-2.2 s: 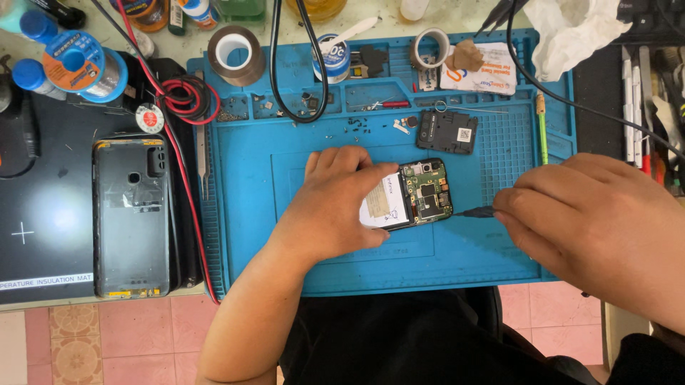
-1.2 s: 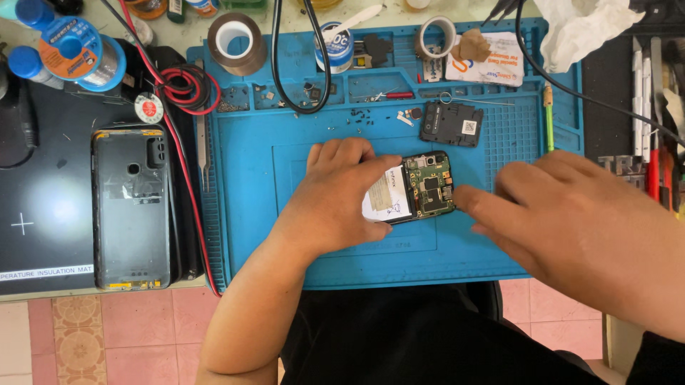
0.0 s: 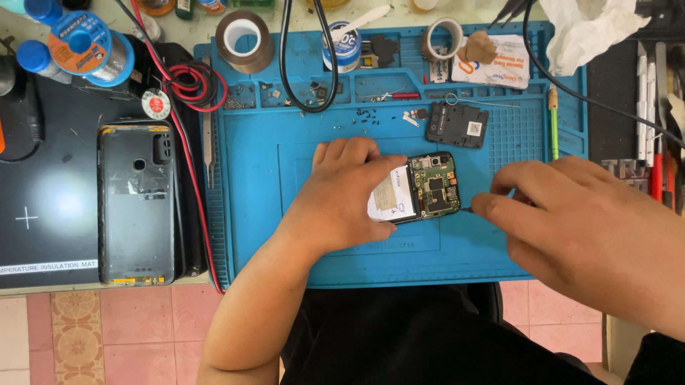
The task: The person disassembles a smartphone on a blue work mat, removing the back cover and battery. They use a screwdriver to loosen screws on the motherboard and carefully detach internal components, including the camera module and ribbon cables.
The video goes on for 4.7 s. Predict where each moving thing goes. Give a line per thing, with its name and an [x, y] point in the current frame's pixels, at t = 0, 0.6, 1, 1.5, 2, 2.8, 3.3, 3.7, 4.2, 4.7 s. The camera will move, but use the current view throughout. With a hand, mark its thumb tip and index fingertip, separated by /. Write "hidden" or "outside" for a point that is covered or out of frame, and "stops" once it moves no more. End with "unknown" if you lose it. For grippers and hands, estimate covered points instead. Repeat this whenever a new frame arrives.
opened smartphone with exposed battery and board: [394, 192] [394, 195] [392, 192] [392, 192] [392, 192] [392, 192] [392, 192] [392, 192] [385, 196] [416, 139]
silver precision screwdriver: [470, 210] [499, 143] [484, 142] [480, 141] [487, 127] [554, 186] [517, 199] [525, 207] stops
left hand: [385, 229]/[402, 163] [413, 180]/[407, 151] [414, 183]/[409, 153] [388, 149]/[383, 143] [329, 125]/[324, 117] [330, 95]/[329, 115] [375, 123]/[363, 135] [314, 88]/[348, 126] [377, 127]/[368, 135] [402, 163]/[399, 138]
right hand: [509, 232]/[484, 197] [520, 152]/[524, 132] [499, 145]/[503, 126] [497, 145]/[503, 128] [502, 132]/[512, 120] [571, 196]/[574, 189] [506, 216]/[525, 194] [452, 223]/[446, 157] [431, 228]/[400, 156] [487, 158]/[486, 65]

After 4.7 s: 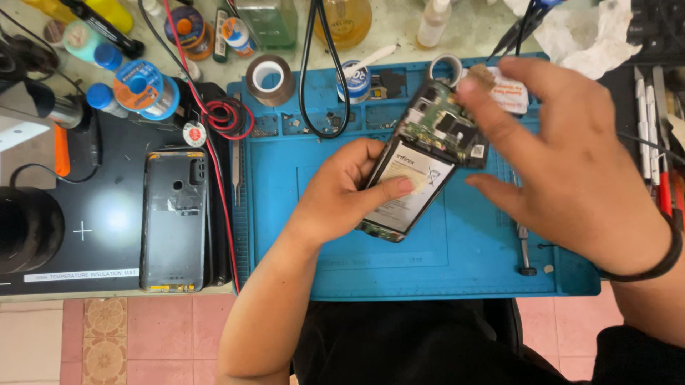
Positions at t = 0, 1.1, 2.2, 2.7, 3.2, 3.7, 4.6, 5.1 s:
opened smartphone with exposed battery and board: [416, 164] [427, 142] [408, 124] [408, 125] [409, 126] [409, 127] [417, 205] [416, 206]
left hand: [406, 186]/[403, 164] [407, 173]/[408, 143] [383, 152]/[383, 129] [385, 154]/[381, 127] [387, 154]/[383, 129] [388, 157]/[382, 128] [419, 225]/[399, 166] [411, 247]/[425, 190]
right hand: [481, 181]/[468, 102] [466, 158]/[448, 137] [504, 165]/[482, 102] [503, 154]/[481, 101] [506, 149]/[479, 101] [503, 151]/[480, 104] [472, 191]/[451, 178] [463, 204]/[463, 173]

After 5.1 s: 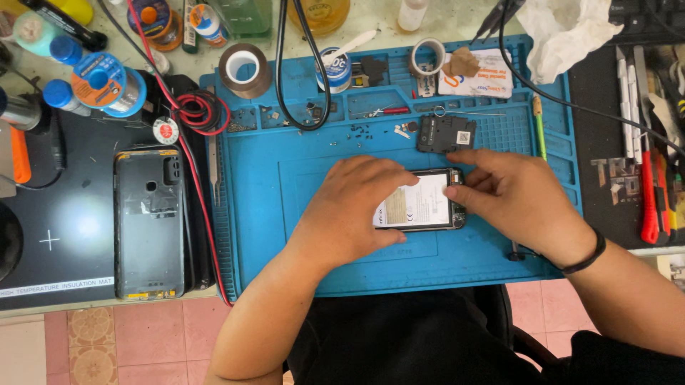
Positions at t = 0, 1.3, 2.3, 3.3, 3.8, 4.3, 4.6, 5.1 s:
silver precision screwdriver: [515, 248] [539, 183] [521, 186] [492, 190] [497, 193] [528, 177] [502, 201] [504, 174]
right hand: [450, 195]/[449, 162] [539, 196]/[541, 184] [523, 195]/[537, 187] [499, 203]/[505, 187] [503, 212]/[512, 192] [539, 188]/[549, 180] [501, 223]/[513, 197] [450, 229]/[476, 191]

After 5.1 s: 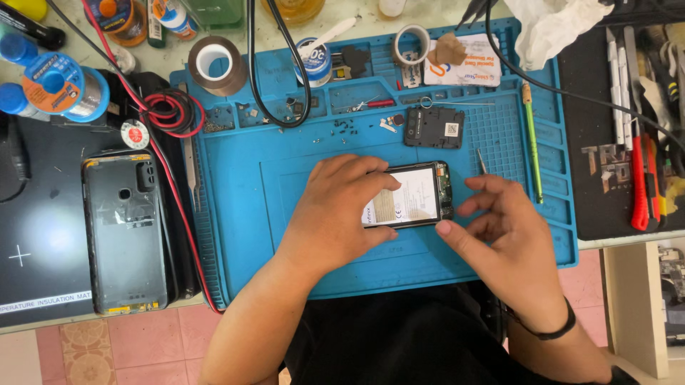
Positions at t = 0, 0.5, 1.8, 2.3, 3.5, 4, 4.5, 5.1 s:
right hand: [441, 225]/[467, 184] [503, 201]/[458, 191] [533, 204]/[460, 194] [514, 196]/[459, 193] [436, 203]/[442, 170] [437, 203]/[445, 170] [429, 204]/[445, 167] [427, 203]/[449, 174]

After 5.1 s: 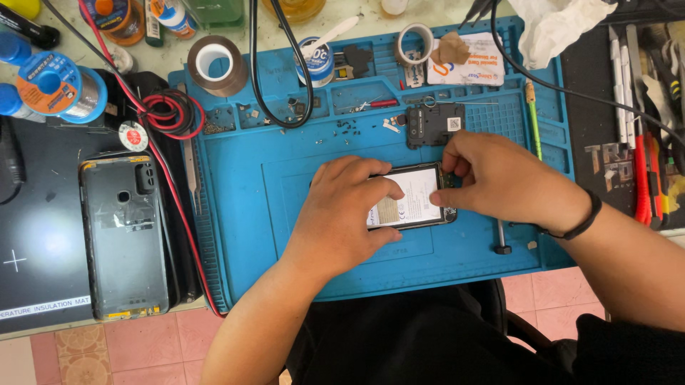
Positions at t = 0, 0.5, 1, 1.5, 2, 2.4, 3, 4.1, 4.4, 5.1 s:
opened smartphone with exposed battery and board: [390, 199] [390, 200] [391, 200] [390, 199] [390, 200] [389, 202] [384, 200] [373, 211] [371, 210] [368, 215]
left hand: [394, 241]/[394, 197] [393, 241]/[393, 199] [393, 241]/[395, 199] [393, 240]/[394, 198] [393, 241]/[394, 197] [389, 240]/[389, 157] [352, 249]/[324, 163] [344, 251]/[249, 151] [344, 250]/[244, 151] [344, 250]/[251, 153]
right hand: [429, 204]/[450, 175] [429, 203]/[449, 173] [430, 204]/[448, 169] [428, 205]/[448, 173] [447, 200]/[444, 172] [451, 212]/[446, 170] [453, 227]/[450, 166] [335, 196]/[319, 189] [330, 185]/[317, 179] [331, 193]/[316, 192]

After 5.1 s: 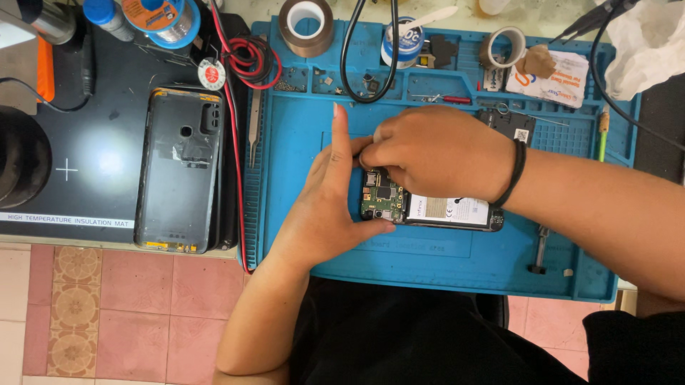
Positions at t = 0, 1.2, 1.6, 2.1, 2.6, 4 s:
left hand: [390, 231]/[335, 110] [388, 232]/[358, 115] [389, 231]/[358, 116] [388, 231]/[358, 118] [390, 230]/[362, 118] [389, 228]/[375, 132]
right hand: [390, 173]/[375, 169] [420, 175]/[405, 166] [418, 165]/[406, 163] [406, 123]/[406, 162] [410, 126]/[407, 160] [537, 212]/[498, 208]

